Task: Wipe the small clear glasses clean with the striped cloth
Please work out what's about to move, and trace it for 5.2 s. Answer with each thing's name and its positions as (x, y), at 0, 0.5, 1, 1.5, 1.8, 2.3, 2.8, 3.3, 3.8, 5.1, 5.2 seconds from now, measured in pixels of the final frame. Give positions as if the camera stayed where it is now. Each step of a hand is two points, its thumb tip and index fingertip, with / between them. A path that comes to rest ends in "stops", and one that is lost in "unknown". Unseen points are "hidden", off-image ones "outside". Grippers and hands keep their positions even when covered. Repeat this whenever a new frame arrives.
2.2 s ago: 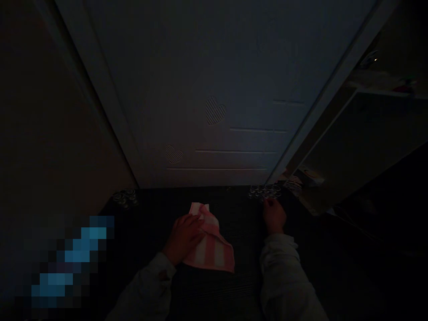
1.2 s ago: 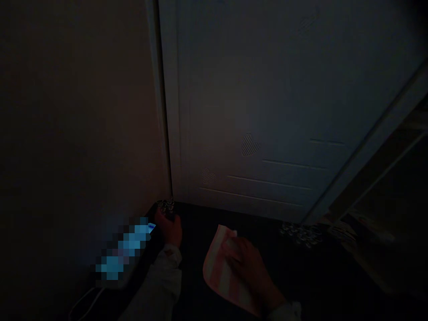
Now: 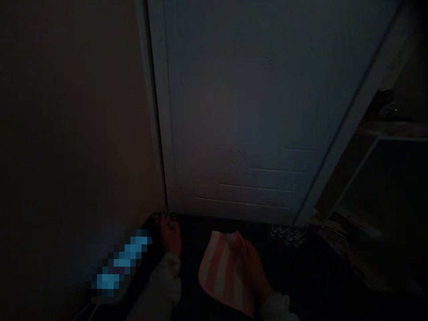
pink and white striped cloth: (225, 270) (226, 264) (224, 267) (223, 271) (224, 270) (228, 272) (229, 272) (232, 275) (230, 272) (224, 282) (224, 282)
small clear stemmed glass: (186, 231) (221, 246) (220, 248) (221, 252) (221, 253) (223, 252) (227, 255) (228, 253) (226, 246) (221, 249) (220, 249)
right hand: (237, 237)/(232, 246) (238, 232)/(222, 237) (226, 239)/(225, 238) (226, 240)/(225, 244) (229, 239)/(228, 248) (228, 239)/(228, 241) (233, 236)/(230, 243) (233, 236)/(232, 246) (235, 239)/(229, 241) (226, 249)/(226, 253) (226, 250)/(227, 254)

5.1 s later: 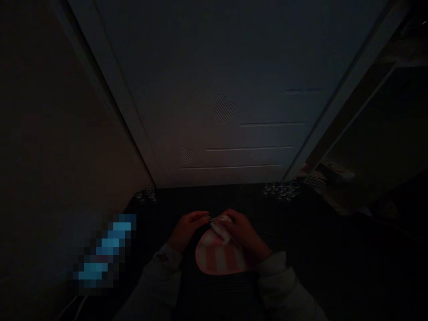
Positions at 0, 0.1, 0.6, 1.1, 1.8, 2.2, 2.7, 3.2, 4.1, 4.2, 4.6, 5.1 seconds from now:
pink and white striped cloth: (219, 251) (219, 250) (219, 250) (219, 251) (218, 251) (217, 250) (218, 248) (215, 243) (210, 253) stops
left hand: (207, 216)/(208, 213) (207, 216)/(209, 213) (206, 217)/(208, 212) (206, 215)/(207, 215) (206, 217)/(208, 214) (207, 217)/(209, 216) (209, 222)/(210, 214) (209, 219)/(207, 211) (209, 217)/(207, 211) (211, 218)/(208, 212) (214, 225)/(212, 216) (218, 230)/(218, 219)
right hand: (219, 220)/(219, 223) (219, 220)/(220, 224) (218, 218)/(219, 224) (220, 221)/(216, 222) (220, 220)/(216, 222) (220, 222)/(216, 223) (219, 219)/(218, 221) (223, 207)/(216, 209) (210, 224)/(208, 226) (211, 226)/(207, 225) (216, 221)/(211, 211) unknown

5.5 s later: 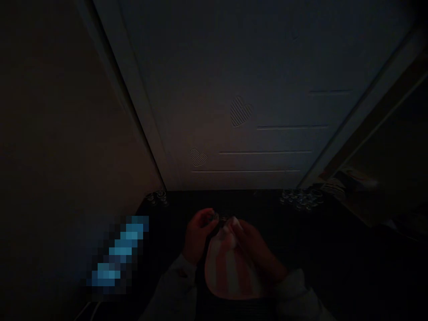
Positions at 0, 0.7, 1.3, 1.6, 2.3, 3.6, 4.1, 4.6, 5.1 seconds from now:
pink and white striped cloth: (229, 265) (231, 264) (227, 253) (225, 249) (225, 251) (221, 246) (220, 249) (223, 251) (228, 246)
small clear stemmed glass: (219, 219) (223, 228) (288, 203) (289, 201) (293, 203) hidden hidden hidden hidden
small clear stemmed glass: hidden hidden hidden hidden hidden hidden (154, 201) (156, 201) (205, 216)
left hand: (215, 216)/(214, 211) (230, 232)/(224, 217) (219, 227)/(218, 221) (215, 224)/(214, 219) (215, 223)/(214, 218) unknown
right hand: (232, 221)/(225, 227) (232, 231)/(224, 228) (280, 202)/(284, 198) (287, 203)/(291, 200) (289, 206)/(293, 204) (235, 219)/(233, 223) (236, 221)/(233, 225) (237, 219)/(235, 223) (240, 213)/(239, 219)

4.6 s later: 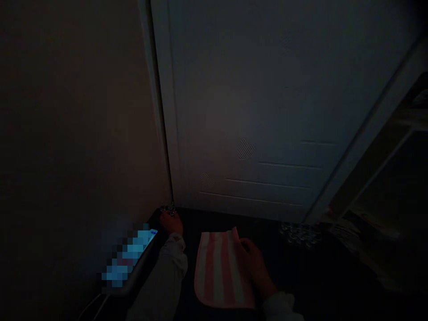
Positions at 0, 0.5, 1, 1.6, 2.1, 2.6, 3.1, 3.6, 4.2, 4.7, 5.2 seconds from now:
pink and white striped cloth: (221, 270) (226, 265) (227, 262) (226, 271) (227, 270) (229, 271) (232, 262) (240, 229) (242, 232) (242, 234) (243, 238)
small clear stemmed glass: (167, 212) (208, 234) (222, 244) (222, 252) (223, 249) (224, 254) (225, 239) (237, 208) (233, 213) (237, 219) (240, 223)
left hand: (175, 206)/(169, 203) (210, 233)/(208, 227) (223, 249)/(223, 243) (226, 251)/(223, 248) (225, 250)/(223, 243) (227, 254)/(225, 249) (224, 233)/(223, 232) (225, 205)/(225, 202) (218, 209)/(217, 206) (224, 211)/(222, 209) (228, 217)/(225, 211)
right hand: (236, 240)/(235, 245) (240, 235)/(239, 242) (238, 238)/(234, 243) (226, 242)/(224, 244) (233, 235)/(228, 243) (231, 237)/(229, 238) (242, 226)/(233, 229) (256, 202)/(251, 198) (249, 208)/(241, 210) (244, 219)/(239, 213) (245, 224)/(242, 219)

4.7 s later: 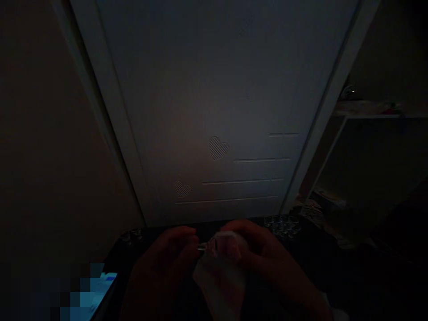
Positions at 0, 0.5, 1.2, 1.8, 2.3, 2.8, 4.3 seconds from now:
pink and white striped cloth: (222, 275) (224, 280) (226, 285) (228, 276) (220, 277) (219, 255) (217, 267)
small clear stemmed glass: (214, 247) (218, 257) (220, 255) (218, 256) (216, 257) (214, 247) (212, 248)
left hand: (194, 241)/(194, 235) (201, 253)/(196, 242) (200, 256)/(200, 248) (196, 254)/(197, 248) (197, 255)/(191, 246) (194, 247)/(189, 242) (202, 251)/(193, 244)
right hand: (222, 250)/(216, 238) (225, 254)/(220, 247) (231, 248)/(222, 246) (230, 249)/(236, 250) (233, 244)/(230, 252) (235, 236)/(229, 238) (231, 233)/(227, 232)

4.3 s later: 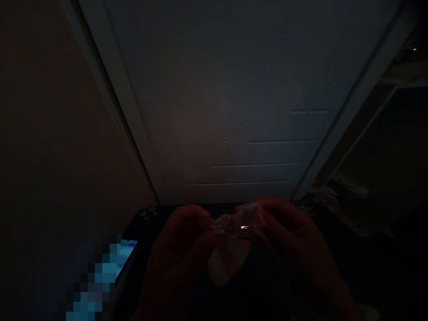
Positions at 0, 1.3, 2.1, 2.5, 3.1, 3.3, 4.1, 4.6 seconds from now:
pink and white striped cloth: (234, 244) (238, 253) (239, 260) (241, 254) (238, 248) (241, 242) (246, 240) (240, 240)
small clear stemmed glass: (230, 226) (234, 233) (239, 237) (240, 239) (238, 237) (237, 233) (229, 226) (219, 225)
left hand: (220, 229)/(209, 222) (225, 226)/(214, 224) (228, 229)/(217, 225) (225, 233)/(217, 225) (222, 231)/(218, 221) (221, 224)/(216, 217) (214, 226)/(213, 215) (208, 221)/(204, 211)
right hand: (250, 212)/(245, 212) (243, 228)/(247, 223) (240, 231)/(247, 235) (236, 235)/(249, 236) (234, 236)/(250, 236) (237, 231)/(249, 232) (239, 218)/(243, 221) (244, 221)/(238, 220)

